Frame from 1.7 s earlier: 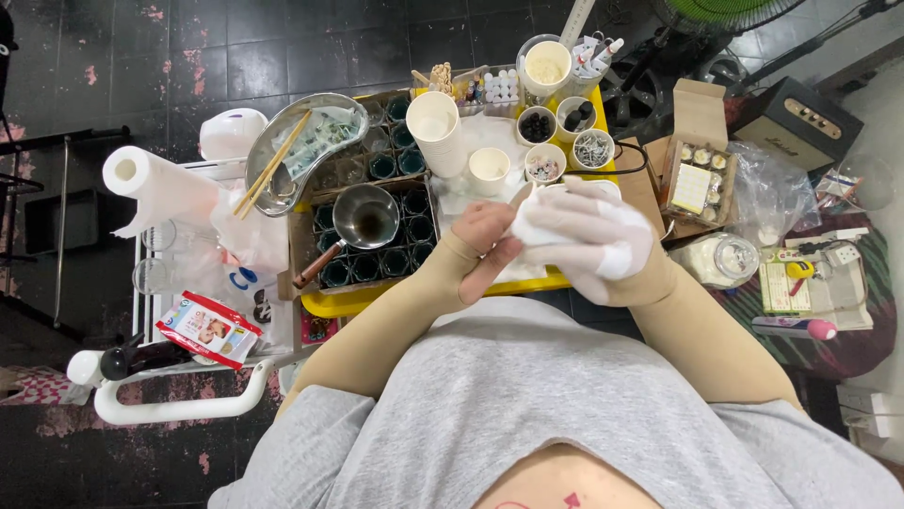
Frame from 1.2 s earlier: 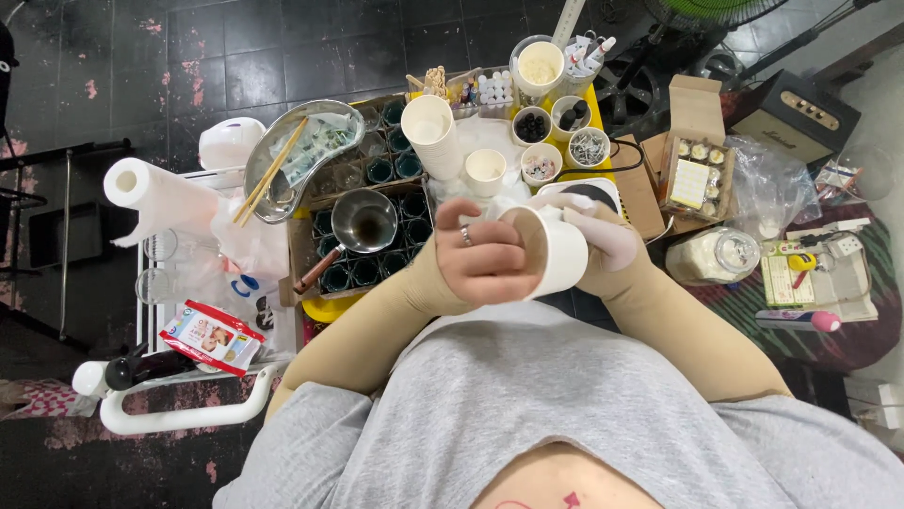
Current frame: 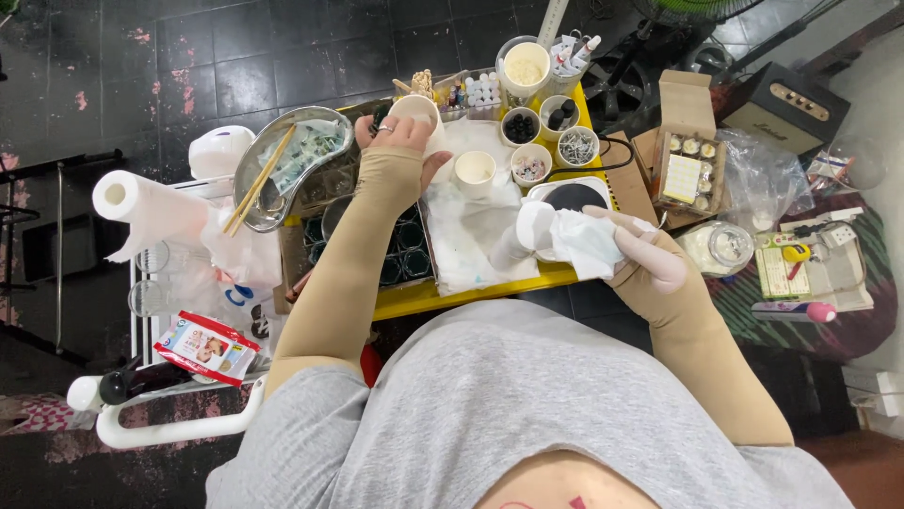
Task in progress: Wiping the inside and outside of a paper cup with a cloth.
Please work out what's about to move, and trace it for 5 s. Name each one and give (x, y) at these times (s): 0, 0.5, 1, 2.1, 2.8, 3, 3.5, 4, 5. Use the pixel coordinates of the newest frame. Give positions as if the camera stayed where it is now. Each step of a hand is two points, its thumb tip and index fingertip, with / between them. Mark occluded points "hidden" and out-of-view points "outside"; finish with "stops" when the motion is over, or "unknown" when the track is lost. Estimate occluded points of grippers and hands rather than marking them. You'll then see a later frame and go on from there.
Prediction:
white paper cup: (475, 170) (475, 170) (485, 156) (520, 176) (486, 193) (484, 222) (455, 235) (440, 238) (428, 226)
white wiping cloth: (583, 242) (607, 261) (562, 259) (559, 224) (605, 228) (597, 202) (515, 225) (507, 241) (475, 202)
left hand: (446, 155)/(428, 131) (476, 200)/(484, 185) (494, 192)/(481, 185) (530, 206)/(529, 207) (501, 228)/(479, 156) (489, 256)/(473, 181) (485, 217)/(489, 185) (437, 213)/(459, 197) (421, 194)/(449, 190)
right hand: (625, 233)/(589, 214) (631, 235)/(610, 237) (529, 280)/(542, 203) (501, 262)/(522, 229) (621, 225)/(604, 178) (619, 219)/(623, 177) (512, 249)/(481, 240) (492, 263)/(475, 259) (490, 245)/(466, 233)

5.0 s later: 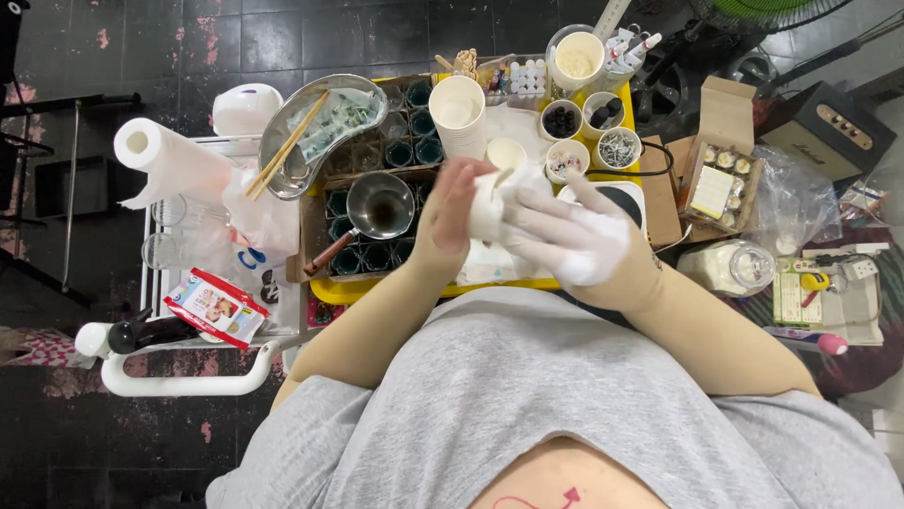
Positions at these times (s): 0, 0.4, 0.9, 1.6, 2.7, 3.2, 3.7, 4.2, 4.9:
white paper cup: (493, 206) (472, 208) (509, 226) (523, 235) (542, 219) (603, 273) (478, 89) (484, 97) (484, 97)
white paper cup: (506, 156) (506, 156) (506, 156) (506, 156) (506, 156) (506, 156) (506, 156) (520, 162) (538, 155)
white wiping cloth: (524, 191) (517, 212) (544, 212) (569, 223) (537, 212) (558, 218) (674, 224) (657, 227) (678, 236)
left hand: (463, 177)/(490, 177) (464, 200)/(461, 175) (532, 269)/(496, 177) (533, 271)/(520, 169) (534, 248)/(555, 213) (557, 286)/(570, 315) (478, 132)/(484, 121) (520, 175)/(530, 146) (536, 188)/(533, 182)
right hand: (533, 236)/(511, 221) (543, 256)/(517, 246) (538, 252)/(539, 227) (562, 257)/(549, 234) (554, 262)/(541, 253) (619, 218)/(595, 207) (722, 231)/(695, 201) (699, 228)/(672, 206) (707, 235)/(691, 211)

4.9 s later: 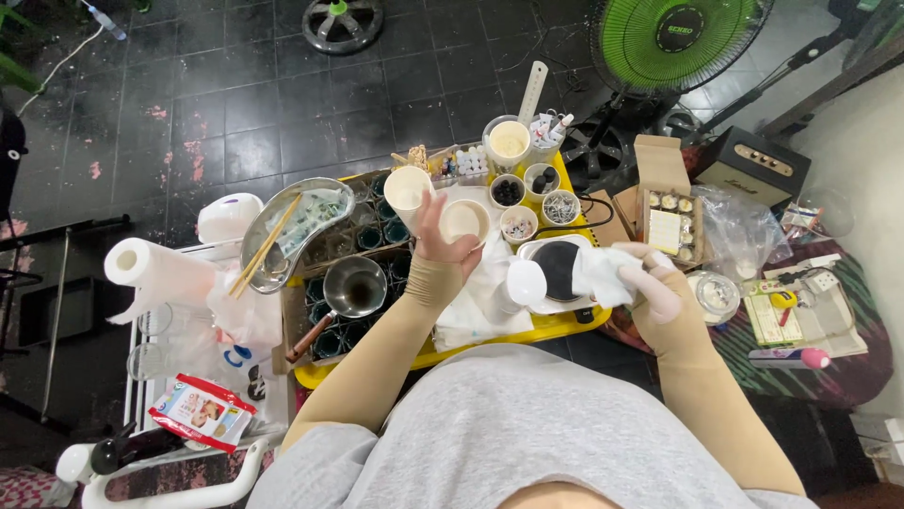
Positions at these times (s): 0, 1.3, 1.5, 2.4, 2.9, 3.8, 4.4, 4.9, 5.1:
white paper cup: (463, 225) (501, 215) (509, 223) (481, 248) (470, 280) (457, 286) (448, 271) (444, 276) (442, 260)
white wiping cloth: (605, 274) (548, 271) (546, 268) (593, 269) (504, 281) (487, 282) (490, 269) (470, 275) (468, 259)
left hand: (477, 249)/(471, 245) (491, 223)/(510, 214) (509, 233)/(521, 223) (496, 292)/(471, 208) (445, 272)/(484, 244) (454, 244)/(477, 261) (479, 295)/(460, 271) (436, 234)/(464, 252) (423, 236)/(447, 237)
right hand: (627, 270)/(611, 251) (497, 315)/(514, 236) (492, 312)/(505, 251) (617, 254)/(598, 217) (499, 299)/(477, 293) (495, 302)/(465, 302) (500, 264)/(469, 247) (494, 291)/(468, 287) (490, 292)/(462, 288)

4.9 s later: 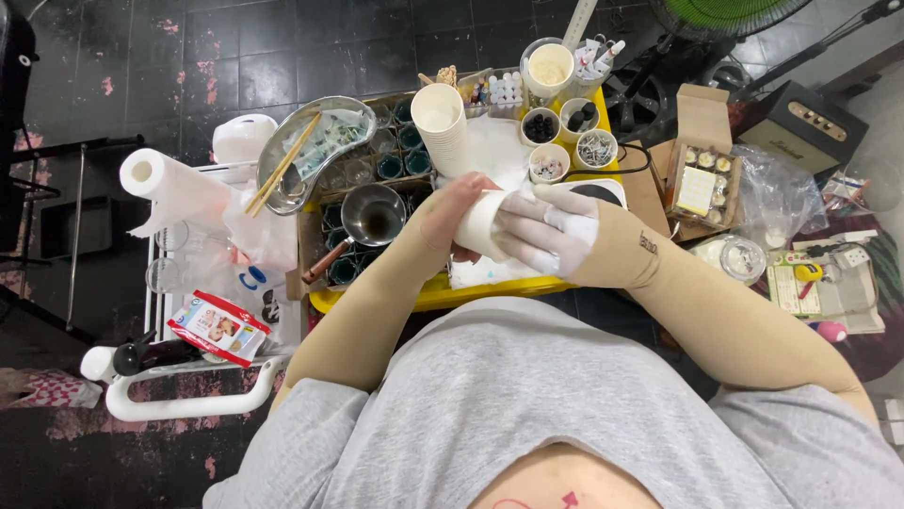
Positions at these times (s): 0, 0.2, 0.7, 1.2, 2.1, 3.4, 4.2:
white paper cup: (483, 223) (482, 207) (492, 224) (514, 212) (517, 201) (483, 114) (483, 114)
white wiping cloth: (508, 226) (508, 209) (524, 222) (521, 207) (554, 250) (566, 262) (476, 264)
left hand: (477, 179)/(503, 202) (461, 181)/(485, 185) (486, 221)/(474, 180) (506, 247)/(516, 235) (486, 233)/(499, 252) (553, 279)/(559, 225) (475, 274)/(480, 264)
right hand: (532, 246)/(505, 239) (528, 246)/(499, 239) (529, 251)/(519, 237) (545, 231)/(533, 207) (560, 237)/(535, 217) (579, 268)/(577, 249) (605, 235)/(658, 183)

